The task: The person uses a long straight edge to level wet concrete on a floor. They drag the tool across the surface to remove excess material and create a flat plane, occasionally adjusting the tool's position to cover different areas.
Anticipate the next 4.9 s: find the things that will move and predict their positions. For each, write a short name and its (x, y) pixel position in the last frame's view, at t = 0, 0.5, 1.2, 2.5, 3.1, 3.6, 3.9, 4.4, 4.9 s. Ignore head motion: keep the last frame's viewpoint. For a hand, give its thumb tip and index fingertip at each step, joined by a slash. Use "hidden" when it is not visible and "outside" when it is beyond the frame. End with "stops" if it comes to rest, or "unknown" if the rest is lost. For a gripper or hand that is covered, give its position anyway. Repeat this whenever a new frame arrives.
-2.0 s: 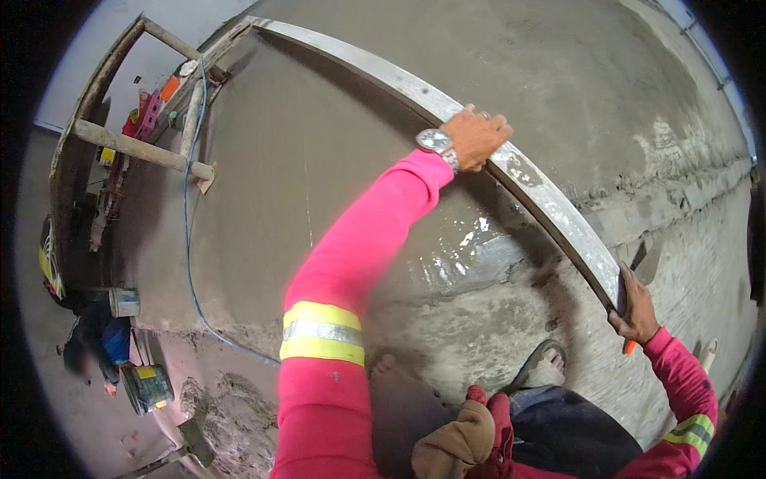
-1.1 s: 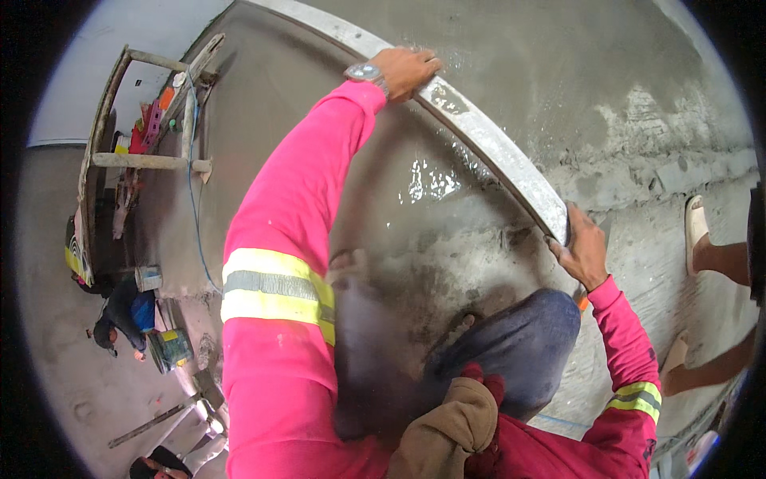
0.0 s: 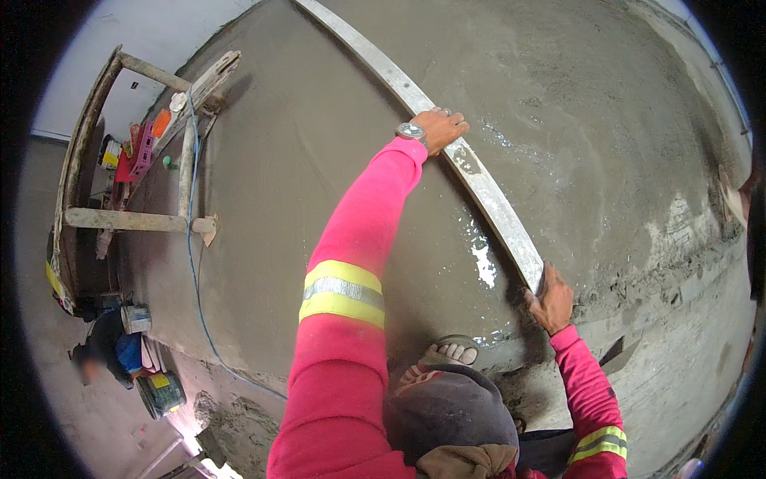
long aluminum straight edge: (431, 120) (431, 119) (430, 100) (427, 107) (421, 107) (416, 107) (416, 107) (418, 114) (414, 122)
left hand: (435, 141)/(459, 127) (443, 142)/(464, 131) (437, 102)/(442, 97) (435, 110)/(441, 103) (430, 110)/(437, 103) (420, 118)/(432, 102) (423, 116)/(435, 106) (429, 123)/(438, 114) (422, 136)/(435, 117)
right hand: (529, 293)/(548, 263) (538, 292)/(556, 259) (552, 272)/(565, 238) (556, 273)/(567, 237) (557, 270)/(567, 235) (557, 268)/(566, 232) (559, 269)/(569, 234) (564, 276)/(573, 239) (568, 281)/(573, 243)

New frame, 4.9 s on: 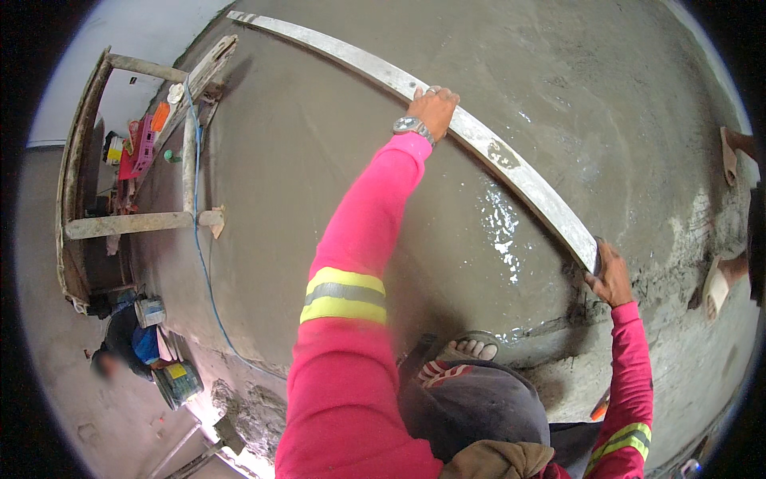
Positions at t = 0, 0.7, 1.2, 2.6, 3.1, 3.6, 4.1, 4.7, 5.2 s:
long aluminum straight edge: (431, 103) (431, 76) (422, 69) (458, 83) (438, 69) (444, 71) (468, 88) (500, 119) (511, 115)
left hand: (439, 118)/(454, 98) (434, 93)/(452, 72) (423, 78)/(437, 64) (475, 108)/(492, 82) (435, 78)/(448, 59) (452, 78)/(459, 62) (484, 101)/(492, 84) (529, 153)/(540, 130) (544, 161)/(562, 135)
right hand: (591, 277)/(598, 238) (585, 262)/(598, 225) (581, 238)/(594, 200) (629, 249)/(636, 214) (603, 222)/(610, 185) (623, 210)/(626, 175) (644, 231)/(645, 198) (664, 269)/(667, 237) (663, 288)/(673, 259)

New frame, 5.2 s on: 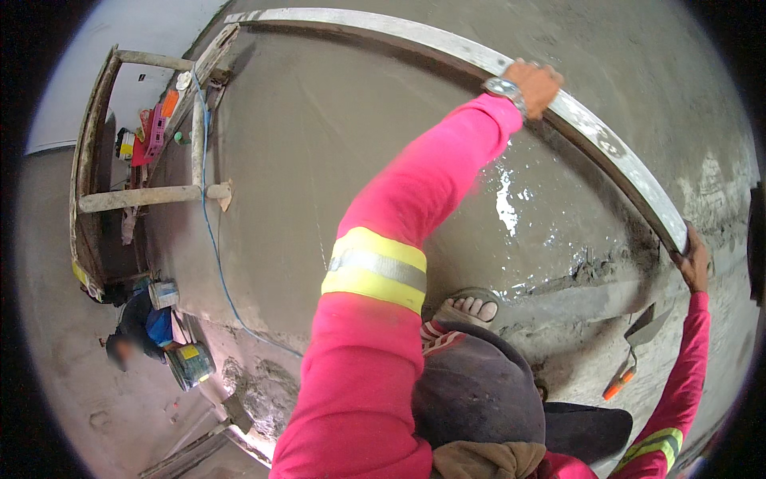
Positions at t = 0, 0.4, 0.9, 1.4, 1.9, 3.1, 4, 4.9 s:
long aluminum straight edge: (500, 69) (461, 45) (433, 36) (435, 44) (444, 55) (471, 91) (519, 182) (532, 250)
left hand: (535, 109)/(551, 82) (466, 54)/(478, 37) (431, 32)/(440, 24) (439, 39)/(447, 32) (449, 54)/(458, 47) (487, 107)/(499, 89) (544, 224)/(562, 200) (568, 341)/(591, 331)
right hand: (678, 253)/(686, 221) (629, 208)/(639, 175) (611, 189)/(617, 158) (619, 199)/(624, 167) (635, 215)/(636, 185) (652, 273)/(655, 240) (663, 348)/(671, 320) (616, 425)/(635, 408)

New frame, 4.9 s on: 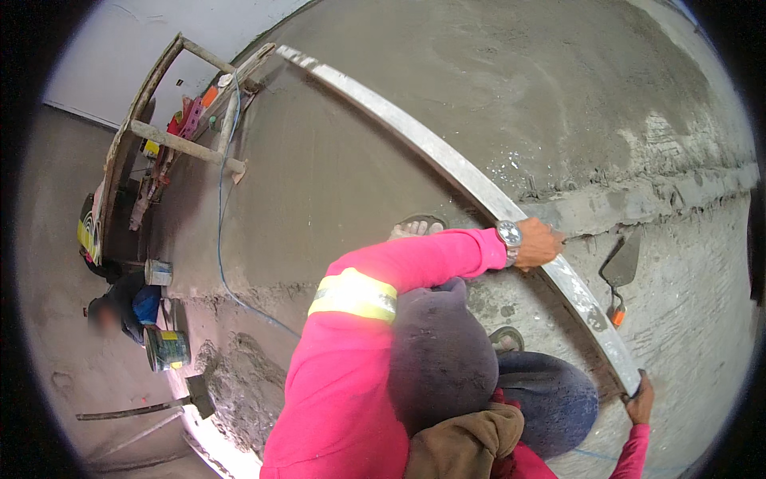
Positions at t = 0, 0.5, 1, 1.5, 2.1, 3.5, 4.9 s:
long aluminum straight edge: (479, 189) (485, 142) (486, 140) (471, 131) (453, 130) (435, 128) (380, 118)
left hand: (527, 261)/(547, 245) (506, 188)/(521, 180) (502, 189)/(519, 183) (487, 170)/(504, 163) (476, 160)/(483, 155) (467, 156)/(473, 150) (430, 155)/(439, 138)

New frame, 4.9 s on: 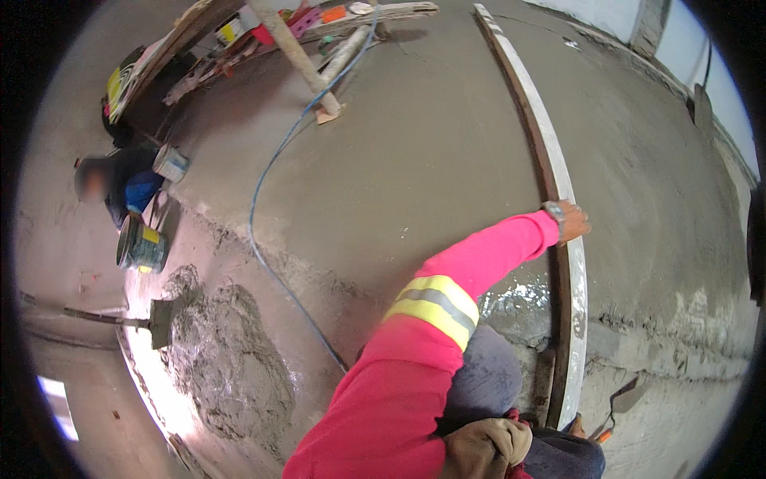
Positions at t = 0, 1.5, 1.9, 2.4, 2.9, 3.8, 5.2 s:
left hand: (562, 237)/(578, 228) (601, 233)/(601, 224) (597, 224)/(601, 215) (608, 243)/(601, 224) (563, 196)/(581, 186) (546, 194)/(564, 187) (548, 161)/(564, 158)
right hand: (551, 433)/(569, 417) (662, 331)/(660, 331) (662, 329)/(660, 327) (660, 328)/(659, 327) (623, 379)/(634, 366) (560, 413)/(582, 392) (570, 385)/(592, 364)

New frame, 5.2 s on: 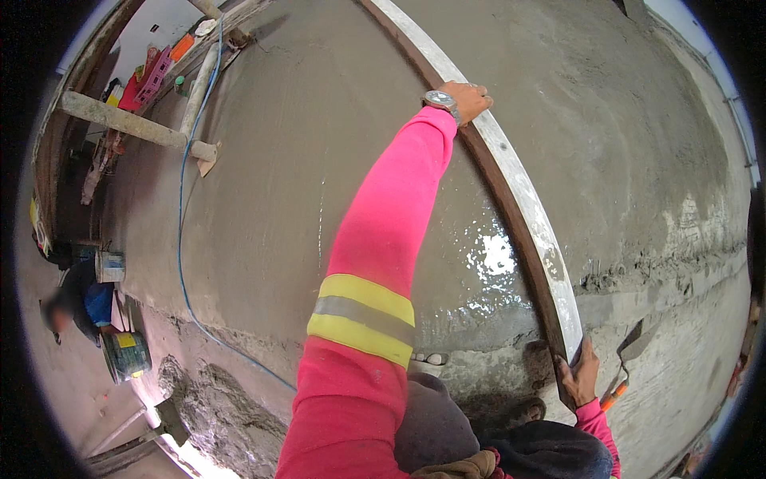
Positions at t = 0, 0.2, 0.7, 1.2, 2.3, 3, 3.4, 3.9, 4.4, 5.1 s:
long aluminum straight edge: (483, 129) (478, 126) (476, 146) (454, 154) (447, 179) (474, 221) (498, 295) (505, 248) (567, 199) (593, 224)
left hand: (462, 114)/(482, 103) (465, 103)/(475, 98) (466, 124)/(474, 119) (443, 148)/(463, 130) (461, 189)/(475, 175) (470, 249)/(500, 223) (416, 220)/(441, 189) (476, 244)/(508, 226) (569, 221)/(575, 217) (593, 238)/(591, 235)
right hand: (563, 363)/(584, 334) (566, 357)/(585, 324) (571, 370)/(589, 337) (564, 378)/(583, 345) (565, 405)/(582, 375) (576, 420)/(593, 403) (557, 403)/(578, 385) (561, 428)/(580, 414) (553, 430)/(570, 417) (554, 428)/(570, 413)

